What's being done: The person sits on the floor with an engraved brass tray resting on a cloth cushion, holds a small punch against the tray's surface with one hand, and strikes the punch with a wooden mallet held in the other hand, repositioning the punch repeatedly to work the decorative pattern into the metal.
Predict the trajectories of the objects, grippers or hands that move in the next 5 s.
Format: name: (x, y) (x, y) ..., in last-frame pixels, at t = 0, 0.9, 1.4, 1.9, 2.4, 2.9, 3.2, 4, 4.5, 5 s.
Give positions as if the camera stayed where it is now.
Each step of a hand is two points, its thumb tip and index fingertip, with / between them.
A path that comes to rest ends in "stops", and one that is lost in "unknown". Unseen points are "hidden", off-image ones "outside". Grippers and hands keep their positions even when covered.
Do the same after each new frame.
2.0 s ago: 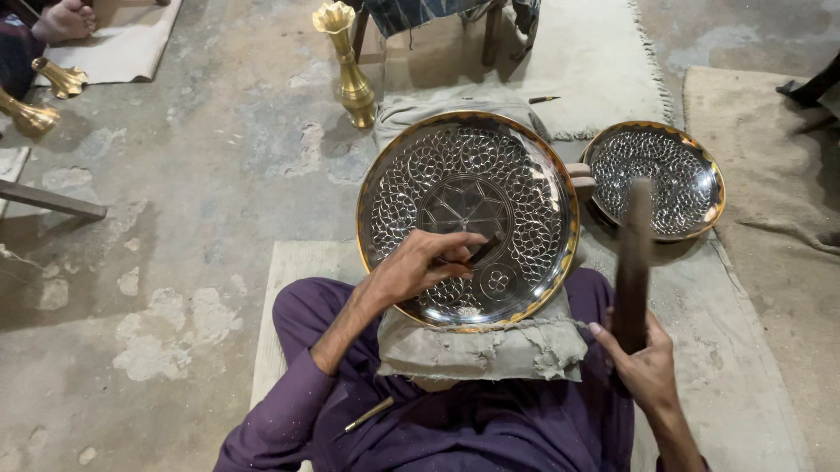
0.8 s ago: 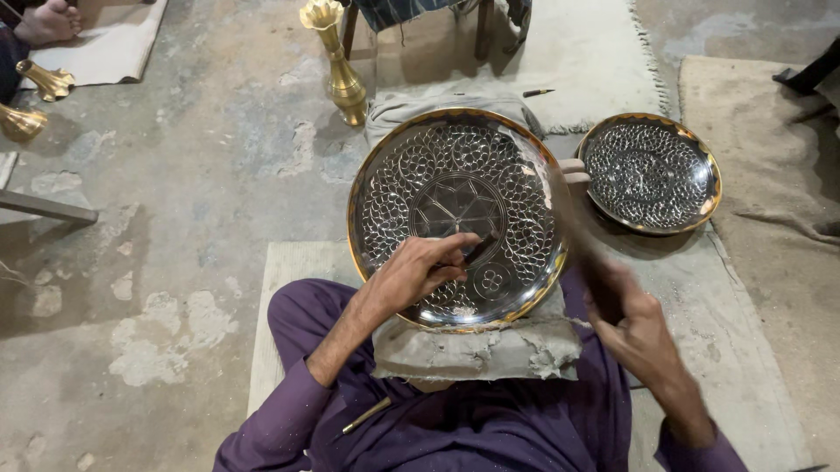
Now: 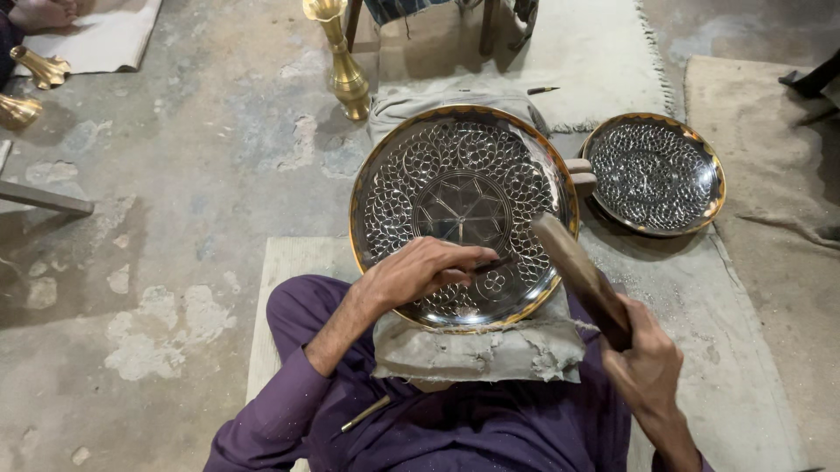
wooden mallet stick: (585, 283) (607, 285) (575, 275) (564, 260) (555, 295) (583, 295) (569, 290) (584, 202) (670, 260) (619, 219)
small dark metal punch: (488, 266) (464, 253) (466, 260) (460, 255) (469, 271) (469, 265) (457, 254) (416, 228) (445, 224) (492, 238)
left hand: (472, 283)/(499, 253) (452, 280)/(467, 238) (449, 283)/(470, 243) (450, 285)/(463, 244) (450, 292)/(477, 255) (451, 287)/(475, 248) (446, 278)/(458, 238) (421, 241)/(407, 212) (452, 255)/(439, 208) (482, 262)/(493, 223)
right hand: (607, 333)/(617, 291) (605, 337)/(613, 309) (582, 326)/(582, 272) (592, 309)/(596, 255) (583, 332)/(582, 284) (592, 332)/(589, 282) (601, 332)/(595, 283) (564, 260)/(582, 233) (588, 299)/(608, 284) (594, 304)/(604, 279)

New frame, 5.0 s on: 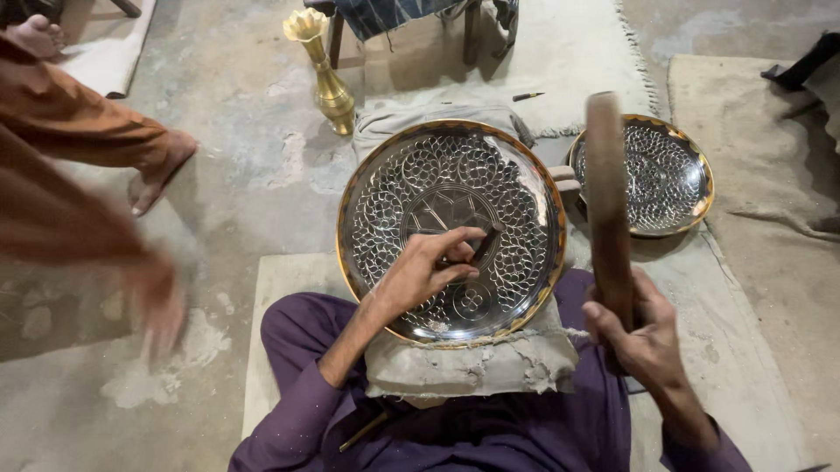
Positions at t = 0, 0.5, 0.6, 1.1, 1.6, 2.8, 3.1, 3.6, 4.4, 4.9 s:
wooden mallet stick: (609, 223) (595, 241) (605, 232) (608, 227) (628, 232) (550, 232) (522, 209) (515, 208) (537, 249) (555, 274)
small dark metal punch: (483, 248) (495, 253) (495, 254) (497, 258) (494, 257) (458, 260) (457, 264) (456, 267) (461, 274) (481, 284)
left hand: (475, 272)/(484, 232) (478, 279)/(499, 238) (477, 280)/(497, 238) (479, 282)/(502, 243) (471, 282)/(495, 241) (454, 284)/(454, 247) (456, 288)/(451, 250) (455, 293)/(451, 254) (465, 307)/(453, 264) (472, 315)/(479, 270)
right hand: (589, 309)/(598, 283) (601, 296)/(626, 246) (604, 292)/(631, 238) (605, 292)/(632, 229) (610, 299)/(632, 244) (590, 259)/(564, 213) (580, 251)/(554, 194) (567, 258)/(544, 193) (586, 286)/(542, 225) (606, 325)/(582, 257)

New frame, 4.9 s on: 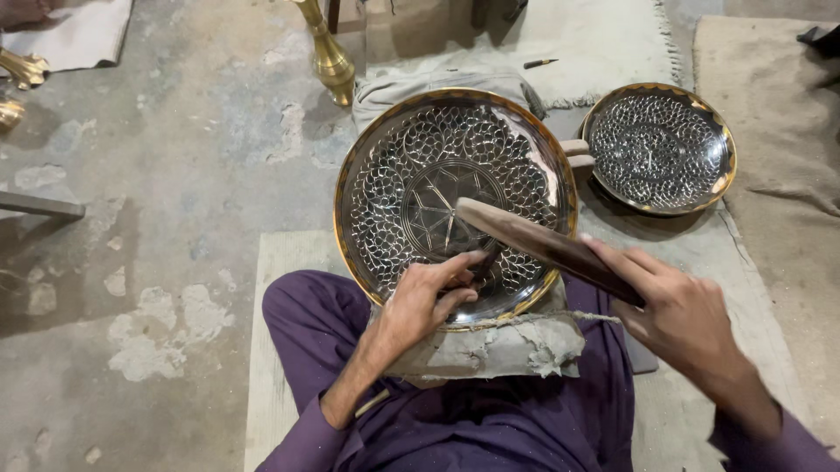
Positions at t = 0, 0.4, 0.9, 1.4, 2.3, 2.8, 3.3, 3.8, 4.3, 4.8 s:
wooden mallet stick: (562, 254) (615, 274) (591, 336) (703, 370) (603, 254) (576, 223) (514, 174) (560, 211) (600, 252) (610, 262)
small dark metal punch: (484, 264) (490, 283) (500, 297) (460, 222) (496, 250) (483, 234) (450, 228) (490, 239) (499, 247) (506, 257)
left hand: (475, 296)/(483, 249) (479, 306)/(499, 262) (481, 313)/(513, 283) (457, 253)/(460, 209) (476, 266)/(509, 234) (468, 261)/(481, 220) (456, 254)/(446, 216) (477, 265)/(489, 224) (478, 272)/(502, 230) (477, 279)/(511, 243)
right hand: (612, 307)/(590, 237) (611, 334)/(629, 276) (608, 393)/(618, 332) (575, 370)/(584, 360) (595, 303)/(616, 281) (583, 279)/(595, 233) (560, 233)/(550, 170) (613, 278)/(613, 225) (604, 290)/(620, 264) (598, 293)/(618, 268)

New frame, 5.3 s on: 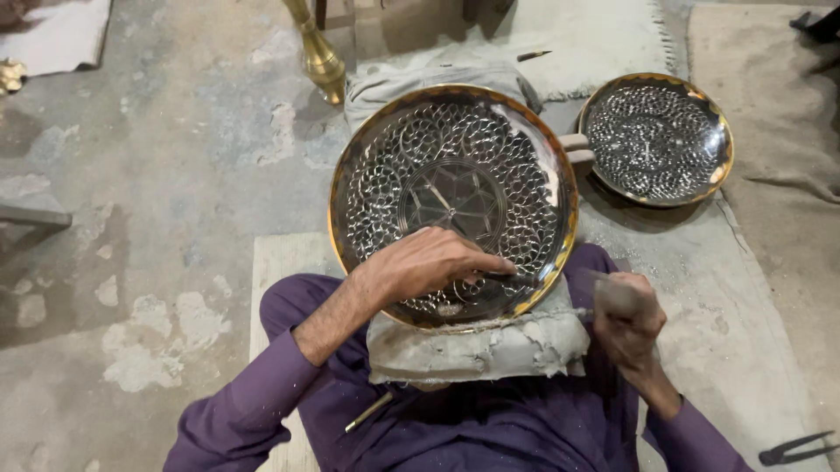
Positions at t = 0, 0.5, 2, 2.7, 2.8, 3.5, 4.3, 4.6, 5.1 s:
wooden mallet stick: (622, 299) (676, 288) (591, 236) (522, 201) (537, 151) (484, 174) (615, 199) (598, 248) (621, 260)
small dark metal punch: (501, 273) (501, 268) (473, 242) (461, 232) (455, 231) (425, 237) (487, 248) (491, 248) (493, 254)
left hand: (480, 278)/(519, 261) (480, 280)/(514, 253) (462, 267)/(473, 222) (455, 261)/(456, 217) (452, 258)/(449, 216) (444, 261)/(421, 226) (472, 271)/(491, 229) (471, 271)/(493, 227) (464, 276)/(498, 237)
right hand: (598, 288)/(615, 279) (603, 267)/(622, 276) (602, 277)/(606, 240) (576, 242)/(560, 179) (560, 225)/(563, 144) (557, 204)/(515, 145) (594, 274)/(602, 241) (598, 283)/(593, 250) (586, 278)/(596, 254)

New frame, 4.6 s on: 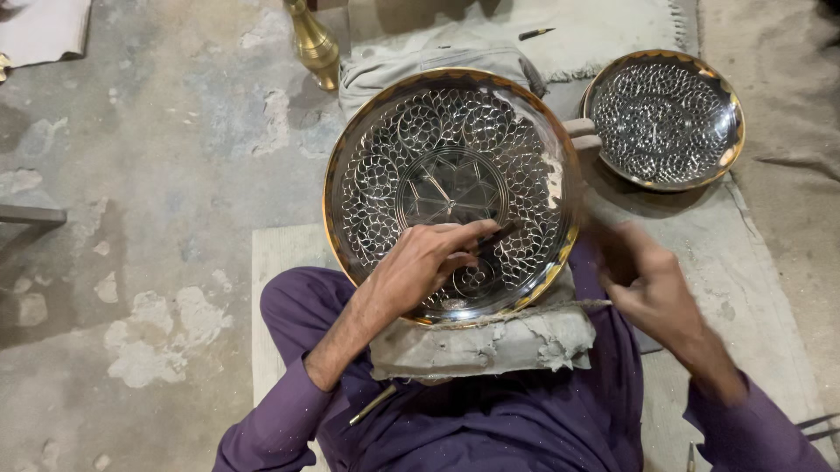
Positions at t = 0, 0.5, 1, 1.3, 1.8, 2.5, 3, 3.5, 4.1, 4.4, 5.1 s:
wooden mallet stick: (604, 236) (627, 248) (627, 277) (560, 258) (553, 258) (544, 242) (531, 191) (467, 161) (532, 171) (562, 197) (601, 223)
small dark metal punch: (493, 239) (496, 245) (497, 261) (495, 264) (494, 269) (473, 247) (448, 230) (425, 235) (466, 228) (476, 229) (483, 240)
left hand: (474, 263)/(496, 217) (467, 267)/(501, 227) (474, 270)/(507, 247) (465, 268)/(504, 249) (467, 273)/(501, 254) (455, 269)/(491, 229) (441, 254)/(439, 211) (439, 259)/(418, 222) (462, 256)/(466, 216) (462, 262)/(472, 216) (467, 265)/(479, 221)
right hand: (603, 271)/(599, 238) (591, 267)/(602, 242) (592, 276)/(605, 262) (584, 278)/(594, 258) (584, 268)/(589, 255) (595, 275)/(590, 246) (583, 236)/(551, 179) (539, 213)/(505, 154) (583, 231)/(584, 171) (604, 250)/(609, 211) (592, 263)/(596, 226)

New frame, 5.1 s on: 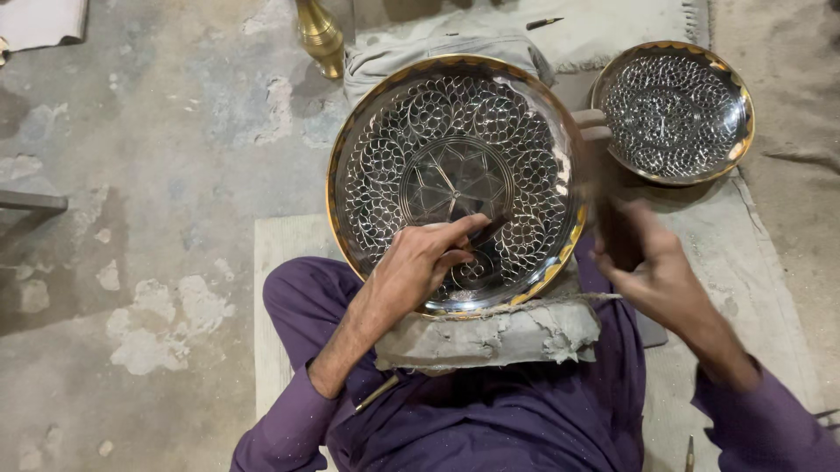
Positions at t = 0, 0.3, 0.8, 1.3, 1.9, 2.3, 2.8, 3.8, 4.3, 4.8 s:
wooden mallet stick: (606, 216) (546, 217) (554, 237) (552, 254) (567, 259) (609, 228) (581, 190) (479, 197) (540, 169) (531, 202)
small dark metal punch: (487, 232) (487, 234) (490, 247) (489, 263) (488, 259) (482, 250) (457, 229) (423, 238) (461, 226) (470, 231)
left hand: (471, 257)/(483, 213) (468, 260)/(487, 217) (462, 267)/(495, 229) (462, 262)/(502, 244) (463, 270)/(498, 247) (459, 271)/(485, 234) (450, 260)/(449, 219) (442, 263)/(420, 231) (460, 256)/(455, 208) (463, 258)/(466, 212)
right hand: (596, 256)/(601, 219) (606, 265)/(599, 228) (596, 274)/(598, 248) (588, 285)/(596, 262) (599, 277)/(605, 262) (602, 267)/(616, 245) (601, 244)/(612, 190) (552, 195)/(506, 163) (607, 239)/(599, 178) (602, 239)/(597, 196)

